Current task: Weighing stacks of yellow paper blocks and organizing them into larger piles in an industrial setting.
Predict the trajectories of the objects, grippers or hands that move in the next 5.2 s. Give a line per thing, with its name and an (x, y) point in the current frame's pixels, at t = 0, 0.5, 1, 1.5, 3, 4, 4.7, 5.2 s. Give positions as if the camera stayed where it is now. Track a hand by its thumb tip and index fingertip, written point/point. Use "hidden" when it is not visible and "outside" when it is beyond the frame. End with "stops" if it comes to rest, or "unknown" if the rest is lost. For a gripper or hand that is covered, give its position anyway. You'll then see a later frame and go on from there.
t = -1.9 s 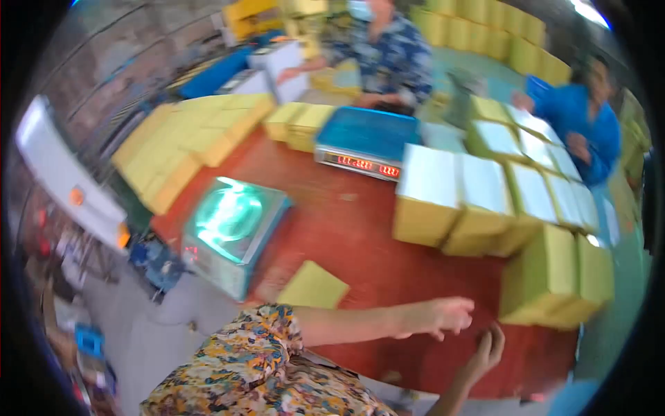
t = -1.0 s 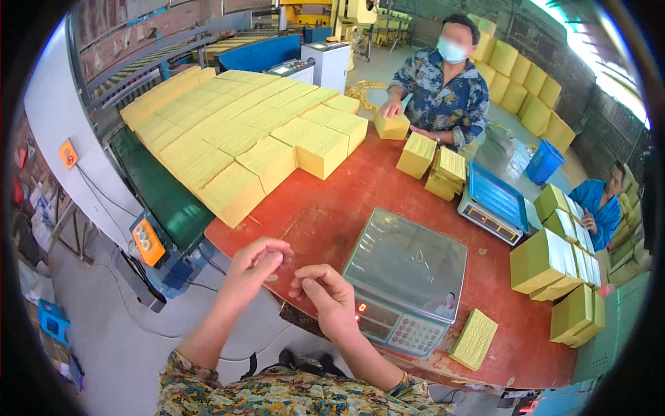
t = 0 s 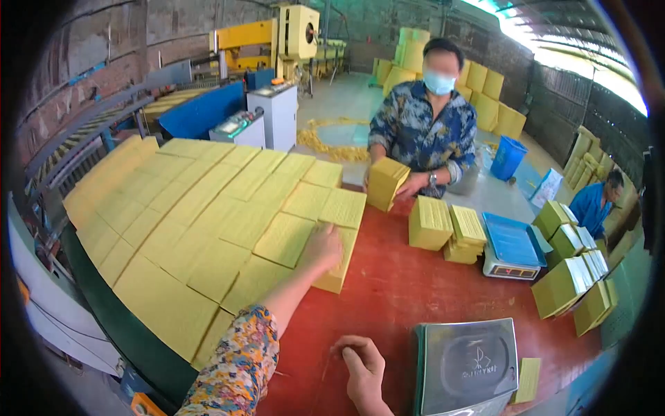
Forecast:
yellow paper block: (331, 260) (326, 268) (335, 330) outside (490, 350) (493, 357) stops
yellow paper block: (343, 210) (343, 210) (343, 210) (343, 210) (343, 210) (342, 219) (355, 310) outside
left hand: (336, 237)/(331, 235) (332, 242)/(330, 239) (340, 303)/(339, 296) outside/(342, 409) (458, 388)/(478, 368) (332, 227)/(328, 220) (345, 307)/(341, 297) outside/(342, 415)
right hand: (344, 349)/(341, 341) (334, 246)/(337, 234) (351, 316)/(354, 300) outside (493, 367)/(499, 355) (341, 194)/(344, 188) (366, 293)/(379, 289) outside/(376, 412)

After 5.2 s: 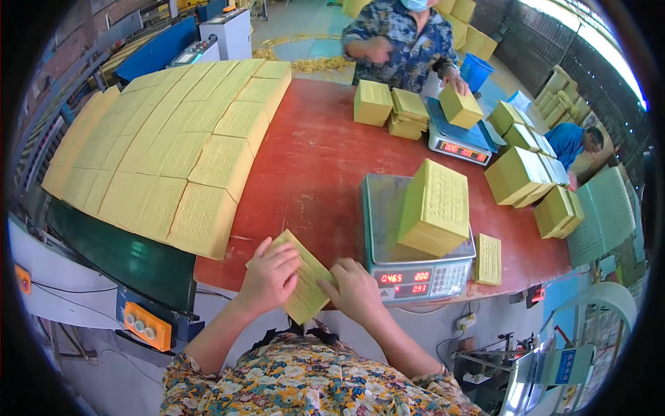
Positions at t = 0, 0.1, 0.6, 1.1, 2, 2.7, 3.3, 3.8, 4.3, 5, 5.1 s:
yellow paper block: (433, 209) (433, 209) (433, 209) (433, 209) (433, 209) (433, 209) (432, 229) (434, 223) stops
yellow paper block: (299, 276) (298, 275) (291, 286) (301, 297) (453, 176) (452, 173) (456, 173) (464, 177) stops
left hand: (295, 278)/(299, 266) (293, 280)/(294, 264) (270, 302)/(273, 288) (252, 303)/(274, 291) (447, 148)/(434, 155) (435, 147)/(428, 156) (413, 176)/(416, 175) (411, 224)/(409, 206) (416, 273)/(416, 250) (457, 257)/(462, 244) (464, 231)/(471, 219)
right hand: (321, 278)/(333, 269) (312, 270)/(321, 258) (310, 284)/(320, 274) (350, 303)/(349, 285) (470, 194)/(458, 188) (467, 194)/(456, 187) (474, 198)/(457, 186) (485, 261)/(472, 245) (506, 282)/(493, 265) (509, 282)/(493, 274) (509, 281)/(492, 273)

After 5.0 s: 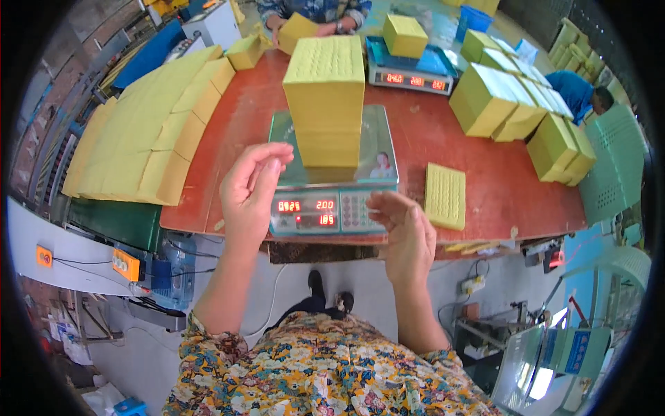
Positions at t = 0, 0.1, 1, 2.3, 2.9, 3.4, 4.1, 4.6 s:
thin bunch of embossed yellow sheets: hidden hidden (324, 57) (440, 198) (443, 192) (452, 186) stops
thin bunch of embossed yellow sheets: hidden hidden hidden hidden hidden (324, 62) (323, 58) (358, 113)
left hand: (275, 161)/(282, 146) (282, 132)/(288, 118) (305, 91)/(302, 85) (421, 212)/(417, 203) (431, 212)/(421, 193) (311, 115)/(311, 99) (305, 82)/(305, 76) (351, 164)/(346, 147)
right hand: (415, 208)/(386, 195) (413, 206)/(384, 193) (394, 160)/(365, 157) (456, 217)/(459, 208) (459, 207)/(463, 191) (387, 144)/(387, 130) (373, 104)/(370, 95) (402, 150)/(410, 124)

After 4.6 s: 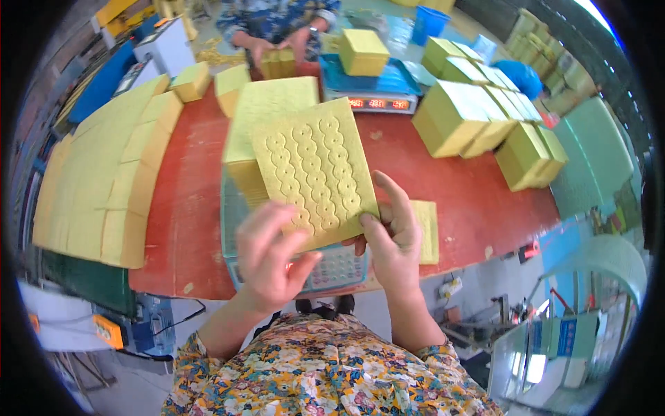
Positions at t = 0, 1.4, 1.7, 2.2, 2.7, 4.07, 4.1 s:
yellow paper block: (253, 189) (253, 189) (253, 189) (283, 215) (310, 257) (509, 186) (512, 186)
yellow paper block: (260, 125) (260, 125) (260, 125) (273, 144) (330, 189) (506, 153) (509, 153)
thin bunch of embossed yellow sheets: (315, 174) (413, 222) stops
left hand: (314, 248)/(306, 234) (406, 257)/(406, 238) (382, 264)/(389, 248) (240, 179)/(254, 171) (284, 214)/(290, 195) (488, 162)/(481, 162) (490, 163)/(481, 162)
right hand: (369, 216)/(377, 180) (436, 253)/(445, 236) (400, 239)/(406, 216) (321, 177)/(315, 165) (362, 236)/(376, 220) (506, 181)/(498, 180) (510, 185)/(504, 183)

